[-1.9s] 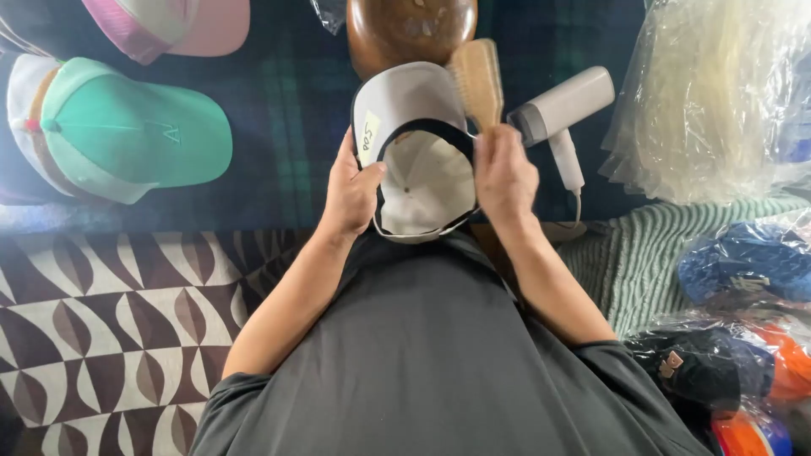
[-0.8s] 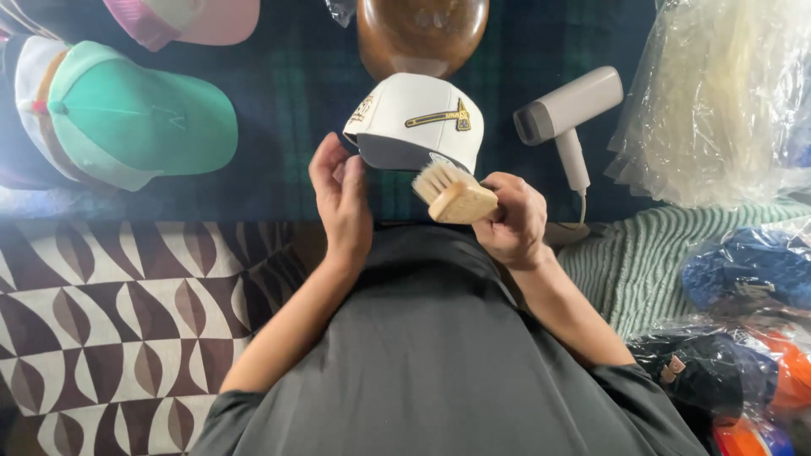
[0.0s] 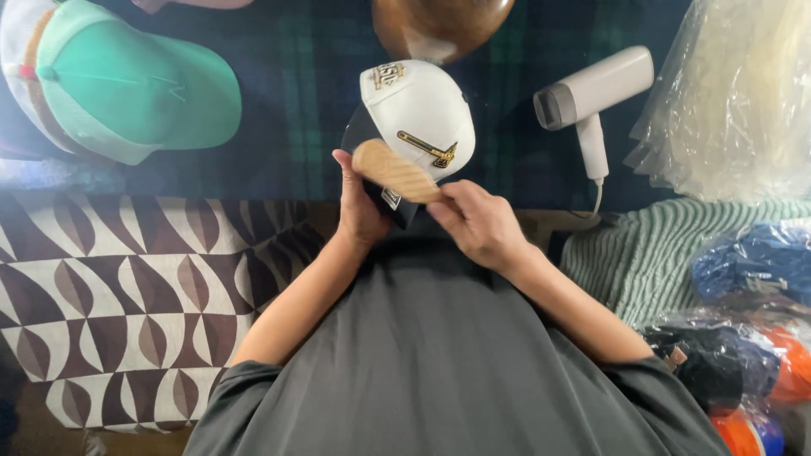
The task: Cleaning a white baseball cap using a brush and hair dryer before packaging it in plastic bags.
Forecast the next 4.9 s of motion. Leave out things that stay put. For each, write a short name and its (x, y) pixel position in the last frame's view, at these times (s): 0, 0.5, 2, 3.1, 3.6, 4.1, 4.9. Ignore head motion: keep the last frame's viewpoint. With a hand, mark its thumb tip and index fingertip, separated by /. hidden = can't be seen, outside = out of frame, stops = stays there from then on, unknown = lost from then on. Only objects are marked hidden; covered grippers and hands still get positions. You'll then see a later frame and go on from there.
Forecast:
white baseball cap with dark brim: (411, 130) (406, 152) (428, 112) (431, 176) (445, 181) (448, 102) (436, 75)
wooden bristle brush: (405, 177) (554, 93) (522, 90) stops
round wooden hat block: (441, 18) (441, 18) (441, 18) (435, 21) outside outside hidden
left hand: (334, 145)/(398, 135) (322, 179)/(366, 161) (366, 179)/(361, 161) (394, 86)/(361, 46) (382, 151)/(387, 162) (402, 40)/(405, 18) (388, 6)/outside
right hand: (433, 200)/(442, 192) (559, 127)/(559, 131) (517, 90)/(510, 68) (496, 68)/(497, 65) (484, 113)/(490, 103) (519, 47)/(512, 36) (497, 5)/(472, 1)

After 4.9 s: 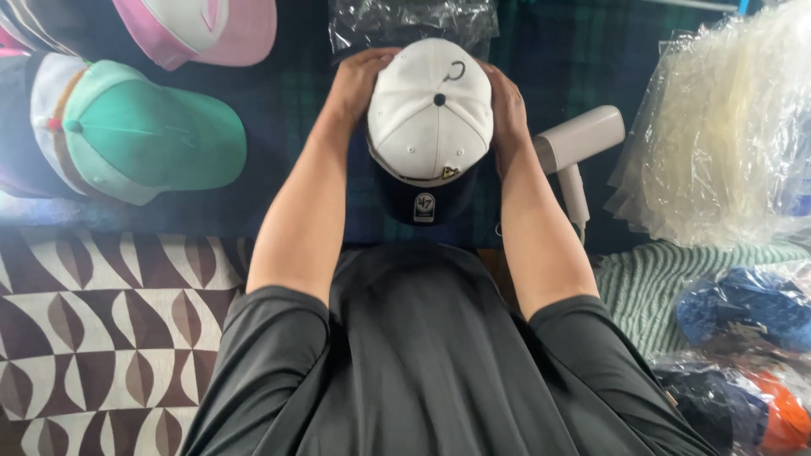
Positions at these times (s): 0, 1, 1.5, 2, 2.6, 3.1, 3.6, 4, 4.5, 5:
wooden bristle brush: (509, 139) (509, 139) (509, 139) (509, 139) (519, 169) (479, 48) (511, 80) (485, 85) (507, 99) (505, 136)
left hand: (389, 61)/(401, 54) (373, 56)/(399, 45) (387, 43)/(413, 60) (372, 40)/(398, 51) (437, 102)/(438, 101) (423, 145)/(432, 117) (428, 143)/(434, 118) (423, 147)/(430, 123) (408, 149)/(391, 107) (399, 148)/(383, 108)
right hand: (485, 68)/(463, 61) (508, 79)/(484, 61) (488, 72)/(463, 71) (500, 87)/(474, 89) (507, 200)/(520, 201) (502, 86)/(504, 59) (526, 118)/(531, 96) (502, 109)/(495, 97) (524, 132)/(523, 111) (506, 176)/(516, 153)

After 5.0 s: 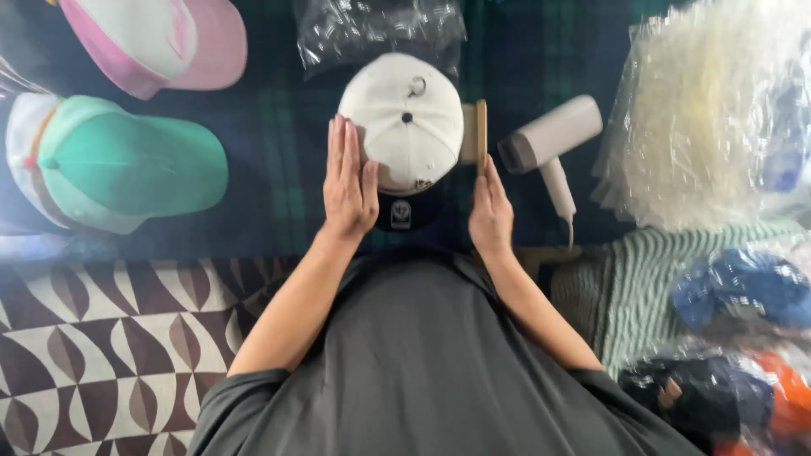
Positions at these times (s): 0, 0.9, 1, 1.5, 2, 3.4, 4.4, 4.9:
white baseball cap with dark brim: (402, 134) (404, 139) (404, 138) (403, 115) (392, 135) (398, 126) stops
wooden bristle brush: (478, 142) (497, 109) (465, 145) (365, 152) (364, 69) (356, 12) (374, 38) (340, 68)
left hand: (372, 162)/(351, 126) (369, 195)/(352, 170) (367, 192)/(356, 171) (411, 189)/(420, 177) (357, 121)/(350, 88) (340, 28)/(330, 40) (364, 91)/(358, 52) (330, 123)/(321, 85)
right hand: (483, 180)/(491, 157) (506, 155)/(517, 131) (477, 191)/(484, 171) (399, 204)/(412, 184) (410, 111)/(421, 85) (424, 163)/(422, 159) (430, 152)/(432, 133) (429, 149)/(431, 132)

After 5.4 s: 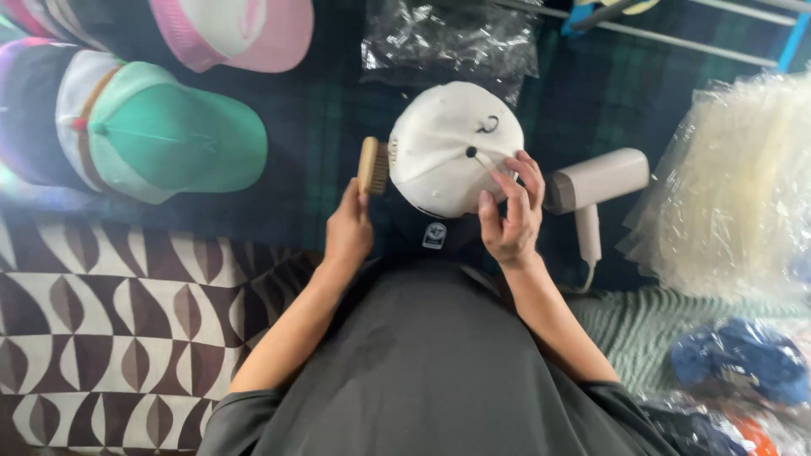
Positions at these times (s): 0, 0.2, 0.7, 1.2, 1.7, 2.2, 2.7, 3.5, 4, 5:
wooden bristle brush: (370, 174) (381, 171) (413, 86) (427, 80) (374, 181) (408, 216) (495, 188) (481, 254) (571, 227) (524, 159)
left hand: (363, 198)/(357, 180) (374, 198)/(365, 171) (384, 111)/(382, 87) (395, 84)/(398, 95) (369, 210)/(356, 184) (410, 245)/(407, 229) (385, 212)/(384, 194) (385, 211)/(387, 203) stops
right hand: (485, 191)/(493, 172) (487, 192)/(500, 170) (490, 194)/(508, 169) (493, 198)/(511, 172) (494, 192)/(512, 170) (407, 279)/(417, 240) (491, 221)/(506, 202) (497, 270)/(503, 255) (565, 251)/(578, 243) (532, 192)/(519, 200)

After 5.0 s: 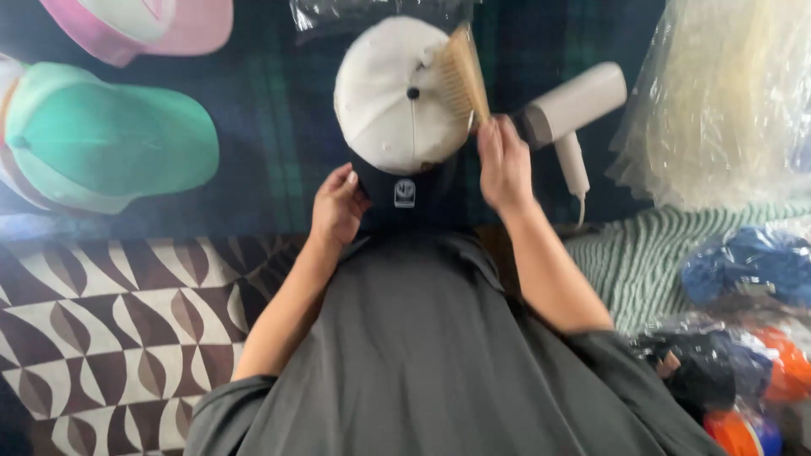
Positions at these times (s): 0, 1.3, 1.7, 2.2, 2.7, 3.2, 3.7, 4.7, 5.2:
white baseball cap with dark brim: (402, 111) (404, 108) (403, 110) (404, 110) (391, 108) (391, 108) (398, 121) (398, 115) (403, 92)
wooden bristle brush: (466, 86) (500, 146) (504, 78) (504, 69) stops
white handheld dryer or steamer: (570, 110) (570, 110) (570, 110) (568, 108) (577, 145) outside (386, 3) outside (321, 9)
left hand: (353, 175)/(354, 166) (353, 174)/(351, 173) (354, 174)/(352, 175) (355, 173)/(353, 172) (425, 235)/(410, 194) outside/(11, 114) (354, 76)/(323, 21) (426, 5)/(420, 2) (299, 77)/(269, 57)
right hand: (490, 124)/(480, 138) (498, 188)/(508, 176) (489, 141)/(505, 94) (554, 165)/(577, 141) (522, 197)/(541, 175) (357, 150)/(352, 110) (441, 92)/(438, 79) stops

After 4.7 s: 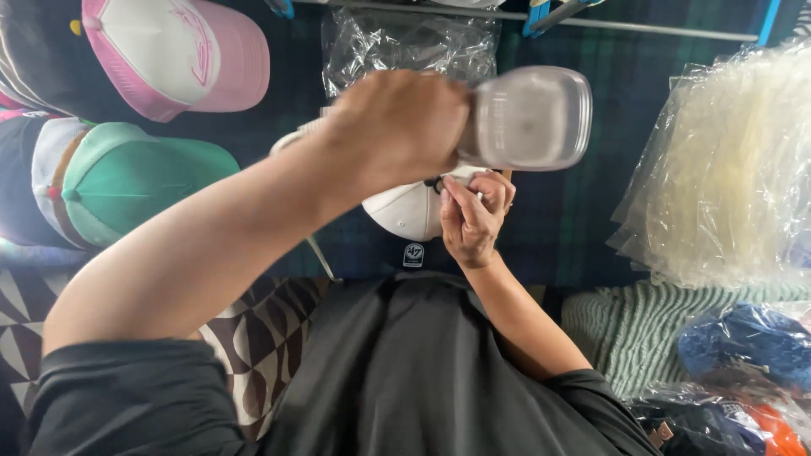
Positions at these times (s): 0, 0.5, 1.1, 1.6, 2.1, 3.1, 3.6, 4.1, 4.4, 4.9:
white baseball cap with dark brim: (412, 206) (417, 186) (413, 189) (413, 186) (413, 194) (416, 185) (410, 203) (419, 189) (410, 205) (413, 190)
white handheld dryer or steamer: (522, 120) (349, 124) (322, 87) (321, 88) (414, 107) (319, 75) (500, 96) (315, 199) (405, 142) (297, 216)
left hand: (443, 131)/(439, 122) (328, 181)/(303, 159) (304, 114)/(294, 115) (306, 116)/(294, 124) (367, 169)/(352, 151) (309, 103)/(287, 102) (444, 137)/(421, 123) (317, 231)/(284, 210) (377, 190)/(342, 161) (321, 240)/(320, 264)

